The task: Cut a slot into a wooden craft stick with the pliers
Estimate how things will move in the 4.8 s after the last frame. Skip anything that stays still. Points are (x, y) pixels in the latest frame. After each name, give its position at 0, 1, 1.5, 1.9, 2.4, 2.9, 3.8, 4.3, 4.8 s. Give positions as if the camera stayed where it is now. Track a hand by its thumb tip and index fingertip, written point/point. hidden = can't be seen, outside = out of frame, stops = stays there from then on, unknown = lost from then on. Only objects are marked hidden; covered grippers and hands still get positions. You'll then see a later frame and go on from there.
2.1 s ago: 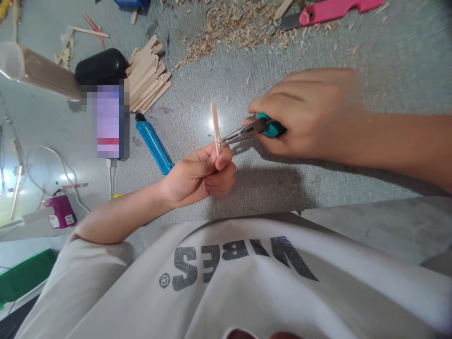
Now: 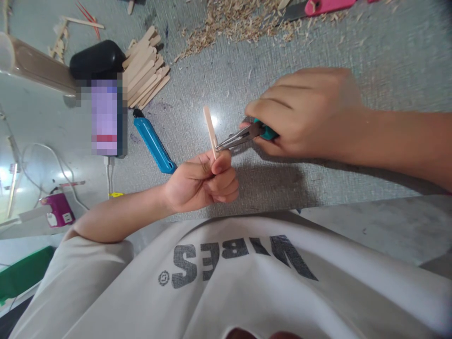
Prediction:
slotted wooden craft stick: (212, 137) (211, 135) (208, 129) (207, 131) (233, 152) (236, 130) (221, 136) (208, 146) (208, 152)
teal-handled needle-nose pliers: (252, 132) (307, 43) (248, 126) (248, 129) (276, 88) (267, 123) (259, 122) (251, 132) (263, 131)
left hand: (235, 174)/(206, 172) (228, 177)/(200, 175) (227, 170)/(201, 170) (232, 167)/(203, 170) (237, 163)/(213, 189) (220, 137)/(224, 162) (225, 156)/(225, 167) (229, 164)/(231, 164) (198, 131)/(202, 145)
right hand: (247, 127)/(254, 122) (268, 77)/(294, 73) (250, 132)/(246, 123) (248, 136)/(248, 127) (250, 104)/(268, 103) (253, 127)/(250, 121) (249, 128)/(244, 121) (236, 140)/(239, 137) (254, 137)/(247, 138)

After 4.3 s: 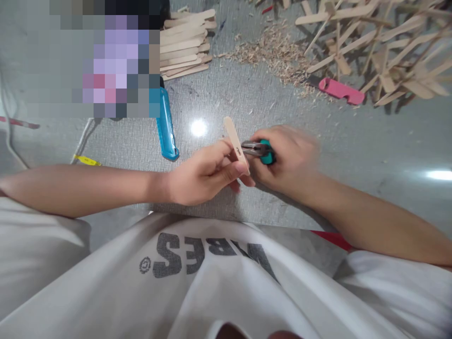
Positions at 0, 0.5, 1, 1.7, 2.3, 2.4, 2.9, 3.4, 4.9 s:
slotted wooden craft stick: (237, 146) (247, 151) (244, 146) (245, 153) (252, 159) (254, 161) (254, 157) (250, 155) (252, 152)
teal-handled needle-nose pliers: (259, 150) (267, 153) (273, 142) (270, 154) (271, 159) (271, 161) (269, 152) (275, 165) (269, 150)
left hand: (263, 168)/(242, 170) (267, 129)/(233, 143) (236, 119)/(219, 148) (239, 135)/(224, 151) (247, 143)/(223, 161) (248, 143)/(225, 163) (253, 141)/(223, 163) (249, 141)/(222, 166) (244, 135)/(220, 158)
right hand: (245, 151)/(246, 150) (258, 154)/(252, 153) (264, 148)/(259, 144) (256, 159)/(250, 156) (250, 166)/(252, 165) (249, 169)/(253, 169) (255, 160)/(255, 158) (257, 165)/(260, 169) (261, 158)/(259, 158)

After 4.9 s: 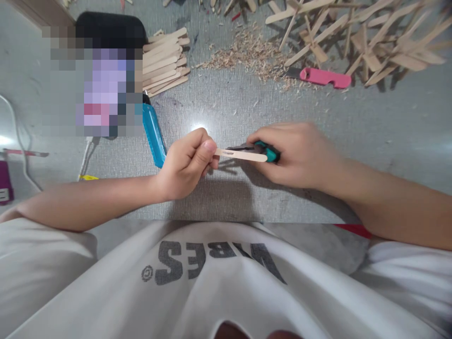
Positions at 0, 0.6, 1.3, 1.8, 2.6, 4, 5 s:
teal-handled needle-nose pliers: (258, 148) (255, 148) (266, 157) (267, 148) (259, 146) (261, 151) (256, 152)
left hand: (220, 139)/(207, 163) (227, 141)/(214, 166) (230, 144)/(211, 169) (216, 133)/(203, 161) (224, 141)/(207, 170) (242, 176)/(224, 192) (244, 175)/(220, 161)
right hand: (252, 156)/(250, 157) (251, 155)/(249, 157) (250, 164)/(263, 169) (252, 153)/(262, 157) (244, 148)/(243, 147) (245, 152)/(247, 153) (245, 156)/(244, 157)

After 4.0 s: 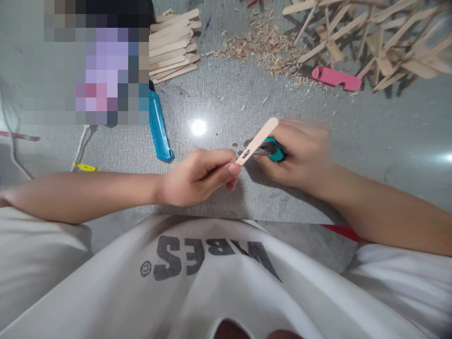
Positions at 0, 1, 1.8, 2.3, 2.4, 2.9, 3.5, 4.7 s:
slotted wooden craft stick: (252, 147) (242, 147) (234, 136) (234, 160) (235, 175) (222, 174) (239, 102) (163, 137)
teal-handled needle-nose pliers: (268, 149) (263, 149) (268, 140) (268, 111) (266, 113) (287, 85) (384, 33) (261, 106)
left hand: (253, 173)/(229, 189) (257, 171)/(228, 156) (232, 118)/(204, 145) (226, 148)/(205, 166) (226, 165)/(207, 179) (195, 169)/(194, 172) (215, 100)/(207, 102) (151, 155)/(147, 167)
right hand: (251, 149)/(253, 150) (251, 152)/(250, 154) (261, 147)/(258, 147) (249, 120)/(260, 114) (249, 118)/(261, 113) (265, 94)/(278, 95) (379, 27)/(334, 65) (248, 113)/(254, 112)

